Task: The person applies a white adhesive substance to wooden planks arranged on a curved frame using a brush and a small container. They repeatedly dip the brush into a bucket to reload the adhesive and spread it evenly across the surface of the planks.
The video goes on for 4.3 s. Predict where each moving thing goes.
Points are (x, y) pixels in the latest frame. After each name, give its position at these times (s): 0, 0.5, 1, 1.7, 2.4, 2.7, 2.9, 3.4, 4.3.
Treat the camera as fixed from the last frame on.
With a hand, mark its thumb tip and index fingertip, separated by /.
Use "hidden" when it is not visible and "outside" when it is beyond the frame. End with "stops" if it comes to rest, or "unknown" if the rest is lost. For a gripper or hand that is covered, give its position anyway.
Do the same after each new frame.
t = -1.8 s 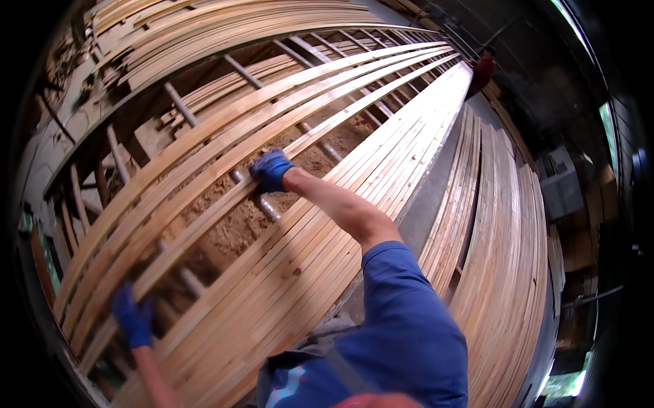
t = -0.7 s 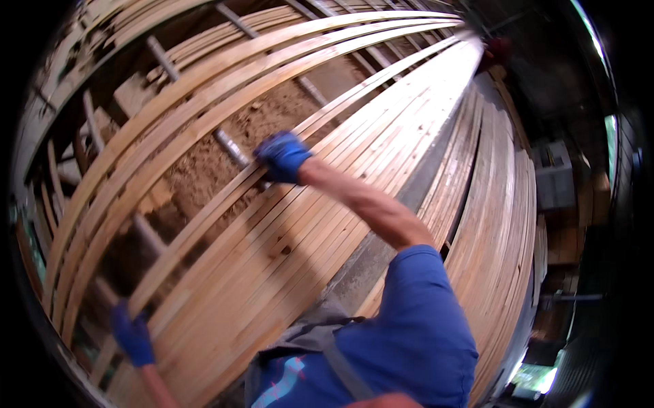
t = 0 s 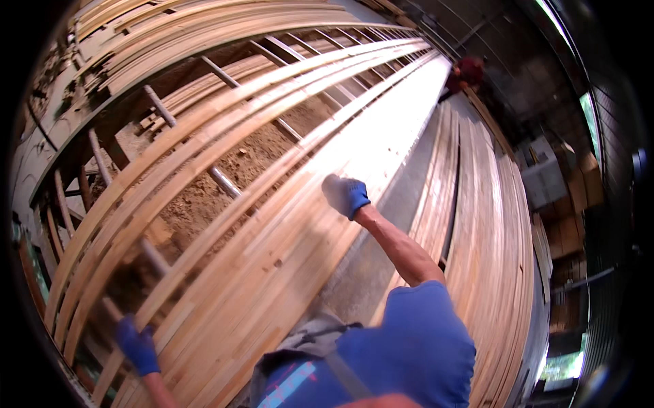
long wooden strip: (245, 201) (249, 190) (254, 181) (228, 193) (253, 159) (235, 124) (235, 124) hidden hidden
left hand: (144, 331)/(129, 317) (140, 337)/(126, 319) (133, 336)/(121, 318) (129, 326)/(116, 310) (127, 328)/(108, 313) (154, 270)/(143, 252) (364, 165)/(362, 149) (438, 111)/(438, 106) (454, 80)/(452, 79)
right hand: (323, 186)/(328, 185) (288, 171)/(287, 170) (275, 184)/(282, 186) (294, 248)/(297, 246) (349, 183)/(358, 171) (353, 199)/(354, 183) (409, 181)/(403, 178) (442, 210)/(440, 212) (450, 145)/(449, 146)

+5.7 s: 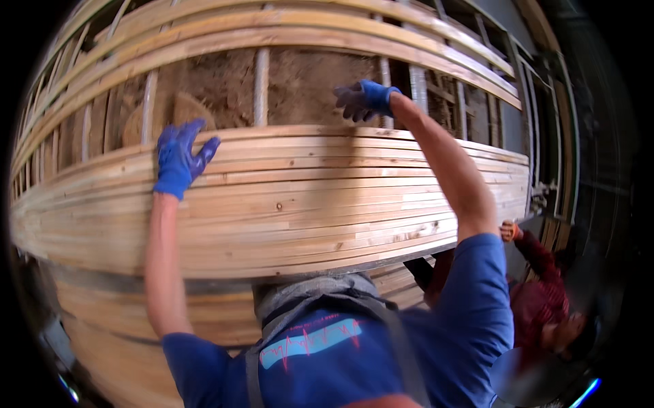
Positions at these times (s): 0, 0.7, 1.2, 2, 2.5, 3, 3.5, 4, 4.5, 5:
long wooden strip: hidden hidden hidden hidden (259, 96) (230, 83) hidden hidden hidden hidden
wide bundle of wooden planks: (245, 158) (273, 186) (276, 157) (275, 128) (285, 134) (238, 121) (218, 29) stops
narrow bundle of wooden planks: (255, 235) (255, 235) (255, 235) (255, 235) (255, 235) (255, 235) (255, 235) (255, 235) (119, 185) (125, 202)
left hand: (214, 142)/(202, 126) (270, 201)/(247, 167) (257, 159)/(235, 119) (236, 146)/(225, 108) (239, 155)/(227, 115) (278, 133)/(274, 92) (145, 287)/(125, 263) (80, 292)/(72, 282) (71, 244)/(57, 214) (63, 233)/(53, 212)
right hand: (337, 96)/(345, 110) (347, 152)/(358, 161) (338, 128)/(345, 139) (321, 101)/(336, 106) (319, 99)/(328, 96) (362, 95)/(373, 98) (136, 211)/(128, 189) (58, 241)/(50, 218) (98, 190)/(118, 188) (97, 189)/(124, 190)

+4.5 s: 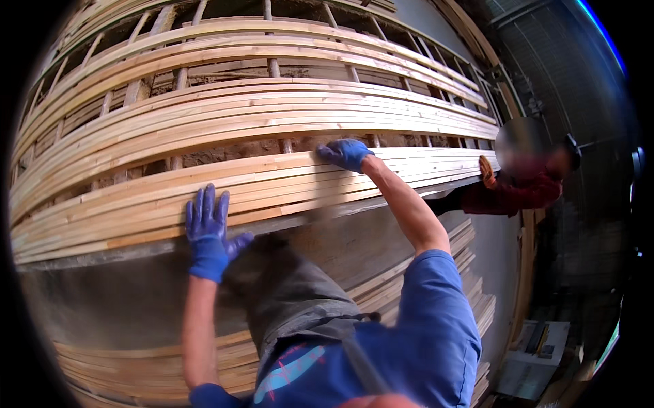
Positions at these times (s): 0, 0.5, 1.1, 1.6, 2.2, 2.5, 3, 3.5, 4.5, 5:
narrow bundle of wooden planks: (245, 189) (280, 195) hidden hidden hidden hidden hidden hidden hidden hidden
left hand: (249, 236)/(225, 192) (253, 212)/(227, 184) (182, 276)/(170, 264) (64, 265)/(60, 258) (79, 301)/(82, 302) unknown
right hand: (328, 152)/(337, 156) (315, 155)/(328, 163) (189, 185)/(180, 164) (48, 184)/(45, 153) unknown

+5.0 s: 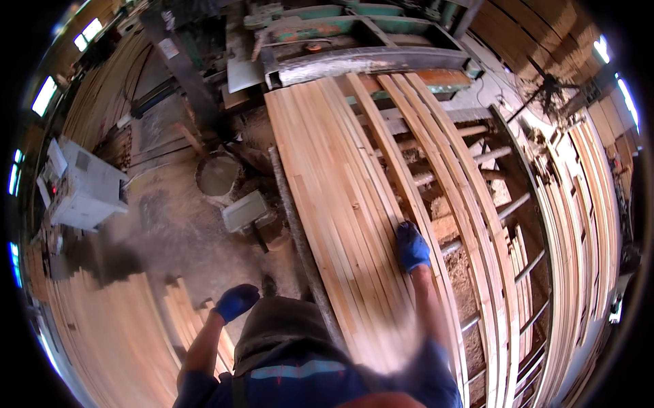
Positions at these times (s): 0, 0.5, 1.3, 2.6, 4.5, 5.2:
teal and white glue applicator with handle: (245, 212) (245, 212) (256, 178) (386, 104) (346, 115) (328, 99)
left hand: (256, 296)/(256, 290) (229, 315)/(234, 318) (214, 296)/(219, 299) (259, 178)/(268, 178) (292, 121)/(315, 123) (272, 121)/(301, 121)
right hand: (406, 224)/(409, 224) (276, 256)/(278, 243) (263, 210)/(264, 204) (384, 121)/(385, 130) (347, 130)/(349, 134) (331, 115)/(335, 129)

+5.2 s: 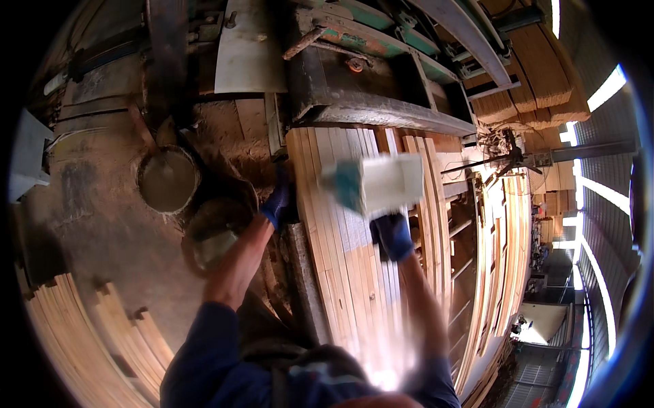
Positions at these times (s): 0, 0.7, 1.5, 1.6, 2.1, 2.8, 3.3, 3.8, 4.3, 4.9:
teal and white glue applicator with handle: (378, 185) (365, 196) (356, 141) (355, 137) (384, 179) (366, 168) (359, 310) (394, 271) (402, 358) (437, 227)
left hand: (280, 163)/(313, 171) (292, 165)/(318, 173) (293, 167)/(326, 179) (292, 167)/(324, 178) (286, 164)/(323, 171) (276, 169)/(310, 185) (262, 160)/(287, 171) (307, 146)/(317, 160) (300, 177)/(306, 170) (234, 201)/(242, 193)
right hand: (377, 210)/(375, 226) (362, 213)/(357, 230) (358, 174)/(359, 188) (358, 170)/(358, 183) (388, 204)/(384, 216) (357, 210)/(354, 204) (358, 338)/(352, 334) (384, 306)/(384, 301) (394, 377)/(394, 369) (428, 253)/(423, 248)

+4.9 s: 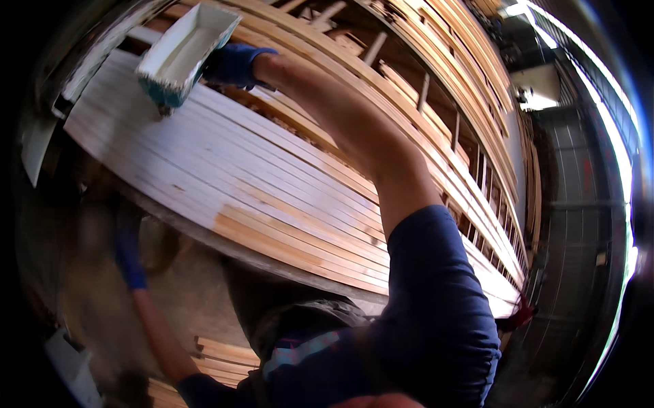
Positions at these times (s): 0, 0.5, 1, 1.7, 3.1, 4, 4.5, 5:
long wooden strip: (412, 195) (412, 195) hidden hidden (477, 280) (502, 290) stops
teal and white glue applicator with handle: (186, 56) (409, 183) (409, 193) (465, 249) (494, 333) (495, 288) (468, 280) (495, 286)
left hand: (115, 235)/(119, 223) (224, 318)/(232, 314) (265, 325)/(268, 322) (341, 360)/(343, 359) (469, 274)/(472, 265) (483, 323)/(487, 320) (448, 338)/(451, 334) (454, 342)/(459, 338)
right hand: (206, 78)/(212, 78) (414, 199)/(405, 191) (417, 214)/(411, 204) (463, 261)/(460, 256) (490, 338)/(489, 339) (496, 296)/(495, 294) (465, 285)/(461, 278) (496, 292)/(493, 288)

